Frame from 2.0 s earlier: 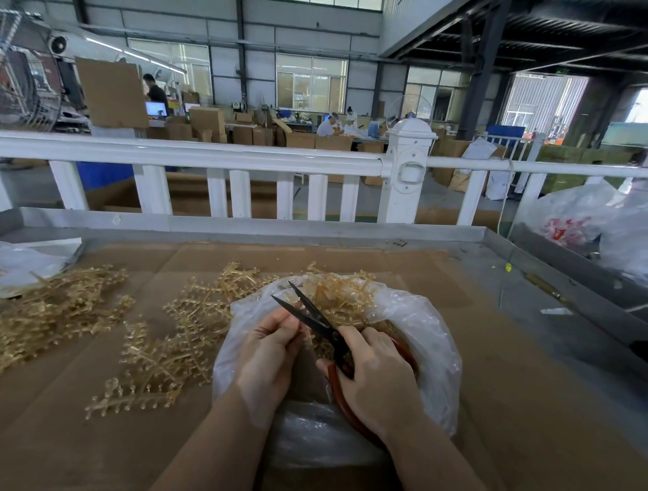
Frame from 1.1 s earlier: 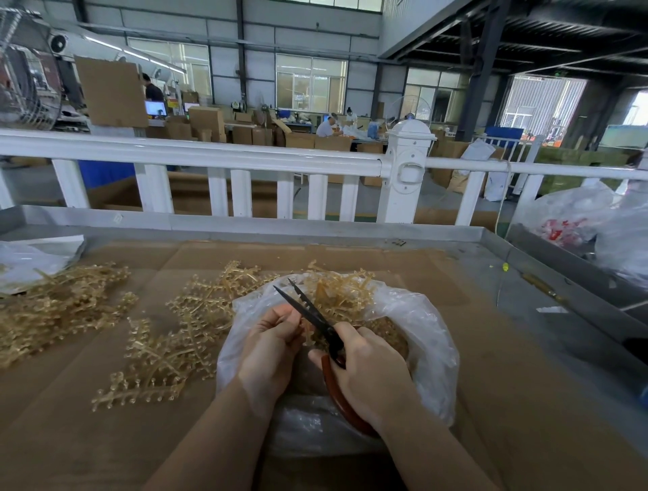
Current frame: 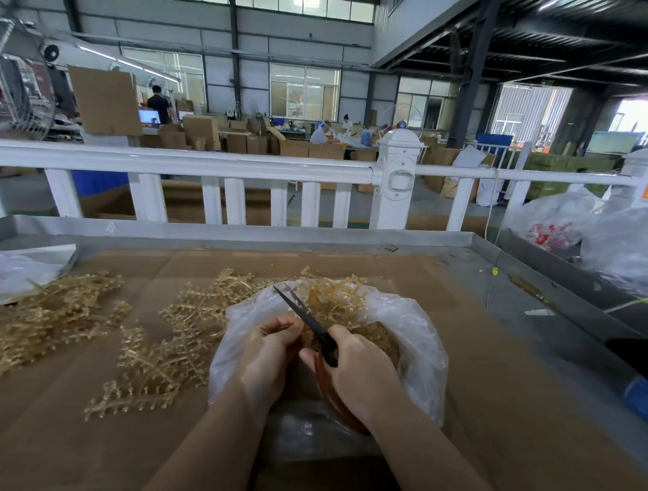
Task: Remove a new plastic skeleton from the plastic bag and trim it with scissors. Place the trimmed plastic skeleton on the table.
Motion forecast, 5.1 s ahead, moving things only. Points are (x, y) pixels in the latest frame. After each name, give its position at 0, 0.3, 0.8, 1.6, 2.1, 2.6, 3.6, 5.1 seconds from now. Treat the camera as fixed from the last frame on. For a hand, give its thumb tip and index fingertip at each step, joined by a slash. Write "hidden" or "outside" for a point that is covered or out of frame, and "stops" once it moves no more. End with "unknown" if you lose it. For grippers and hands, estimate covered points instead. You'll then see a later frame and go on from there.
red-handled scissors: (326, 342) (326, 341) (328, 342) (380, 280) (366, 313) (348, 326) (353, 324) (356, 324)
golden plastic branch skeleton: (309, 322) (309, 321) (308, 321) (349, 242) (359, 278) stops
golden plastic branch skeleton: hidden hidden hidden hidden hidden (230, 283) (222, 272) (283, 286)
left hand: (301, 326)/(305, 325) (302, 327)/(302, 327) (303, 328)/(302, 329) (317, 248)/(321, 235) (337, 298)/(344, 292) (243, 290)/(250, 284) (203, 260)/(206, 213) (290, 282)/(281, 269)
right hand: (301, 345)/(318, 337) (301, 343)/(316, 334) (301, 344)/(318, 335) (353, 279)/(366, 277) (355, 310)/(356, 306) (335, 324)/(344, 312) stops

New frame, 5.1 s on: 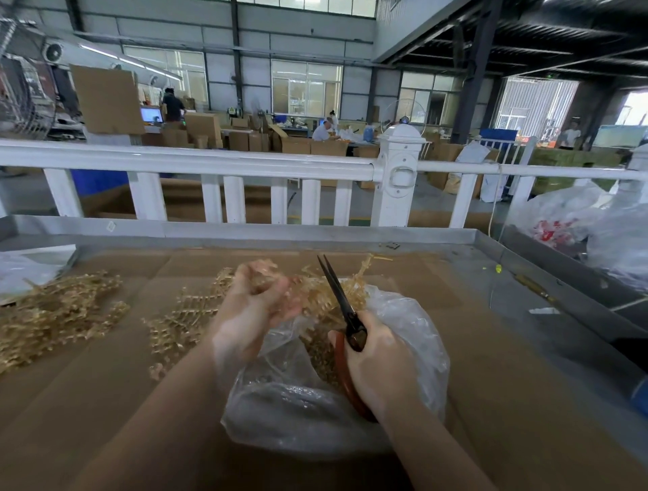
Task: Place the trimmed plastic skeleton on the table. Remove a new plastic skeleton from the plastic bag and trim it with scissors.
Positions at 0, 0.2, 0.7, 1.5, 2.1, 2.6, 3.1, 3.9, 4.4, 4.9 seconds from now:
red-handled scissors: (353, 325) (352, 326) (350, 326) (351, 328) (351, 328) (349, 327) (348, 328) (337, 339) (360, 311) (358, 304)
golden plastic branch skeleton: (278, 286) (288, 308) (289, 319) (279, 325) (277, 319) (278, 309) (276, 311) (273, 301) (289, 303) (305, 310)
left hand: (286, 283)/(277, 269) (318, 312)/(298, 302) (287, 311)/(299, 292) (305, 327)/(280, 337) (304, 330)/(280, 318) (286, 314)/(284, 309) (293, 327)/(269, 310) (283, 305)/(278, 293) (301, 313)/(304, 308) (316, 326)/(317, 317)
right hand: (335, 325)/(342, 316) (336, 326)/(343, 311) (336, 346)/(351, 318) (333, 342)/(352, 316) (331, 343)/(353, 315) (330, 341)/(351, 316) (329, 344)/(352, 317) (319, 357)/(335, 323) (334, 313)/(344, 299) (330, 317)/(341, 296)

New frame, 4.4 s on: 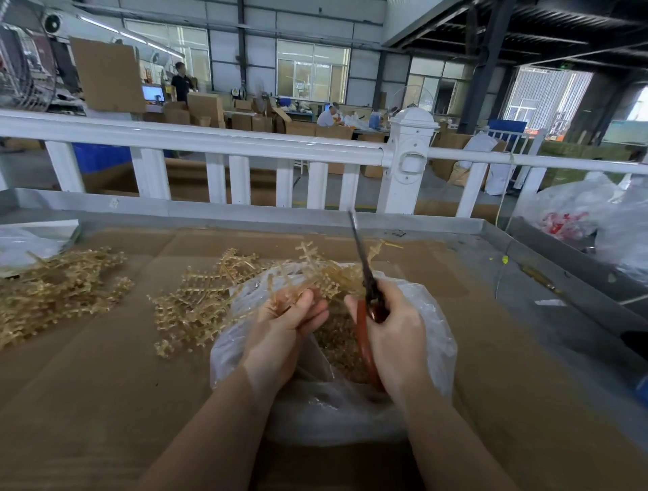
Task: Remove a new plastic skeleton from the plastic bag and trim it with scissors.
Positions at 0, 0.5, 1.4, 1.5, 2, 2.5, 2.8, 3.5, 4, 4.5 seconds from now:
red-handled scissors: (372, 294) (370, 287) (353, 293) (357, 292) (369, 287) (369, 281) (371, 285) (353, 289) (333, 322) (331, 321)
golden plastic branch skeleton: (299, 283) (315, 291) (311, 294) (312, 294) (324, 292) (327, 294) (333, 293) (310, 301) (279, 303) (278, 304)
left hand: (312, 295)/(314, 290) (327, 308)/(327, 299) (325, 314)/(323, 302) (326, 317)/(325, 308) (315, 290)/(292, 273) (332, 316)/(327, 298) (324, 321)/(328, 301) (326, 319)/(310, 302) (300, 299)/(283, 290) (302, 300)/(282, 291)
right hand: (345, 295)/(356, 281) (341, 299)/(354, 278) (328, 308)/(334, 284) (329, 305)/(338, 276) (341, 302)/(350, 279) (336, 297)/(347, 270) (340, 303)/(350, 274) (322, 304)/(331, 281) (305, 332)/(325, 318) (301, 329)/(318, 323)

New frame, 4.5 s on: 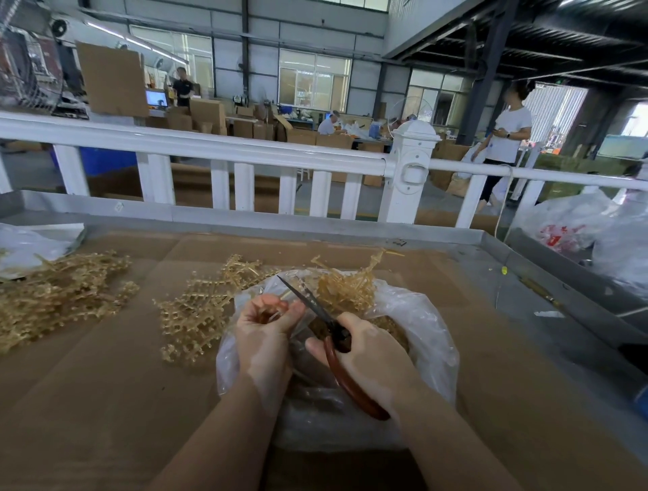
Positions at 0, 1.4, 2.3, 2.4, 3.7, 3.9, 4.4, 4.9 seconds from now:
golden plastic branch skeleton: (283, 311) (294, 312) (299, 318) (301, 315) (294, 317) stops
left hand: (307, 308)/(287, 298) (308, 316)/(292, 302) (305, 303)/(314, 283) (305, 299)/(313, 286) (311, 314)/(309, 303) (310, 312)/(303, 299) (310, 314)/(303, 300) (313, 314)/(301, 306)
right hand: (307, 336)/(322, 330) (309, 334)/(327, 329) (309, 349)/(327, 338) (313, 345)/(331, 337) (313, 340)/(334, 326) (312, 338)/(333, 325) (316, 333)/(335, 322) (305, 323)/(327, 318)

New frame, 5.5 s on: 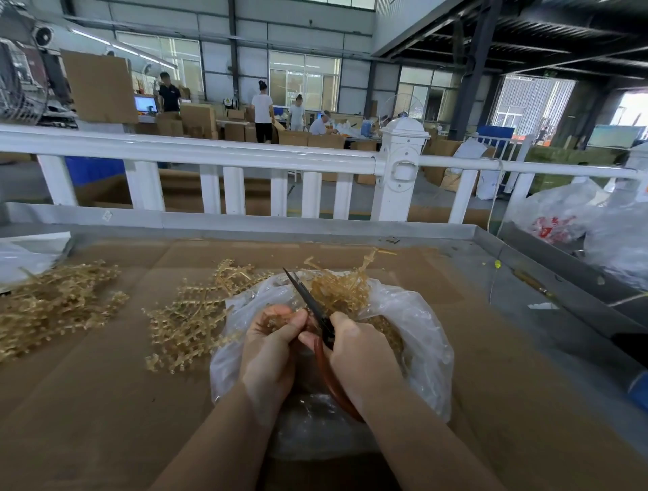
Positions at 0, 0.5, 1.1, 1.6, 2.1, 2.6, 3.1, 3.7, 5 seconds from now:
red-handled scissors: (326, 326) (326, 323) (327, 325) (330, 325) (337, 326) (336, 330) stops
left hand: (308, 316)/(299, 305) (312, 319)/(300, 313) (313, 321)/(301, 315) (313, 323)/(301, 319) (305, 309)/(304, 305) (300, 315)/(279, 289) (296, 313)/(249, 279) (288, 306)/(287, 306) (306, 319)/(290, 289)
right hand: (301, 324)/(324, 325) (298, 321)/(323, 324) (300, 324)/(326, 326) (303, 325)/(326, 325) (307, 327)/(330, 321) (319, 344)/(334, 321) (323, 346)/(341, 318) stops

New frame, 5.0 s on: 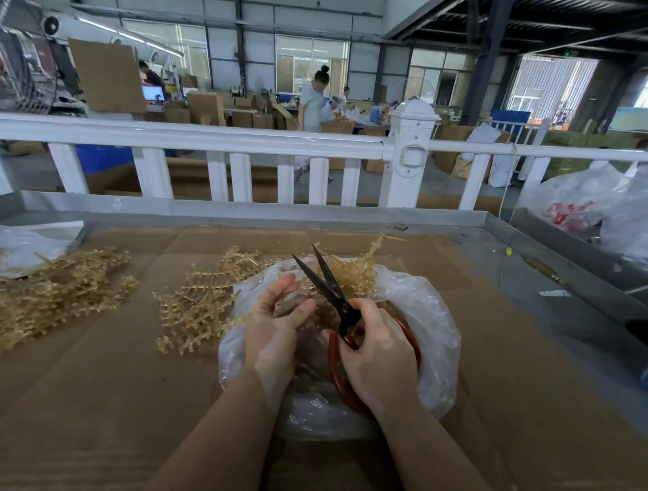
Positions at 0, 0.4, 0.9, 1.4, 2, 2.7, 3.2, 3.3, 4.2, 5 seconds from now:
red-handled scissors: (347, 314) (348, 314) (351, 320) (345, 322) (342, 325) (343, 326) (345, 320) (345, 321) (347, 325) (330, 322)
left hand: (313, 303)/(297, 274) (311, 308)/(284, 265) (309, 308)/(285, 265) (301, 308)/(282, 271) (304, 309)/(301, 276) (308, 311)/(295, 277) (299, 291)/(295, 273) (299, 294)/(293, 280) (297, 295)/(287, 290) (297, 299)/(283, 294)
right hand: (326, 332)/(347, 304) (320, 331)/(342, 303) (325, 334)/(340, 312) (325, 339)/(338, 312) (318, 338)/(333, 312) (321, 336)/(335, 314) (317, 330)/(341, 325) (317, 333)/(342, 329) (321, 337)/(341, 326) (302, 330)/(329, 320)

